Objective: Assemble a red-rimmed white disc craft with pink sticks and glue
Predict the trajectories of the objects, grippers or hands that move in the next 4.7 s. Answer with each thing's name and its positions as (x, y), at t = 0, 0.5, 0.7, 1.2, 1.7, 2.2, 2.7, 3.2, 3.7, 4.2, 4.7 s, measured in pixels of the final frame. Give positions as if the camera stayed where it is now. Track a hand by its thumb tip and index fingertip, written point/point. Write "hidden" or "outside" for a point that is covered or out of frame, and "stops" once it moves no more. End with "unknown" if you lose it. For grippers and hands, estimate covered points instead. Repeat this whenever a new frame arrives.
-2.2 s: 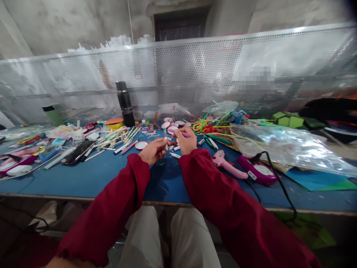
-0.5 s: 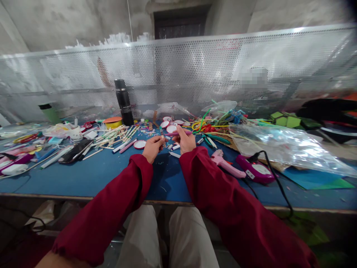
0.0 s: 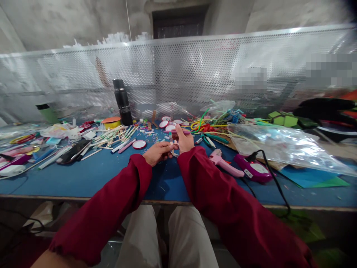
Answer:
pink marker pen: (181, 132) (187, 131) (179, 134) (174, 136) stops
small wooden craft piece: (172, 145) (159, 138) (163, 140) stops
left hand: (176, 146)/(177, 149) (160, 135)/(161, 138) (165, 139)/(165, 143) stops
right hand: (176, 124)/(173, 130) (178, 128)/(179, 128) (172, 130)/(174, 135) (169, 133)/(169, 138) (171, 132)/(170, 137) (170, 133)/(169, 137) (169, 133)/(169, 137) (170, 132)/(170, 137) (170, 133)/(169, 135) (170, 134)/(171, 137) (170, 133)/(172, 137)

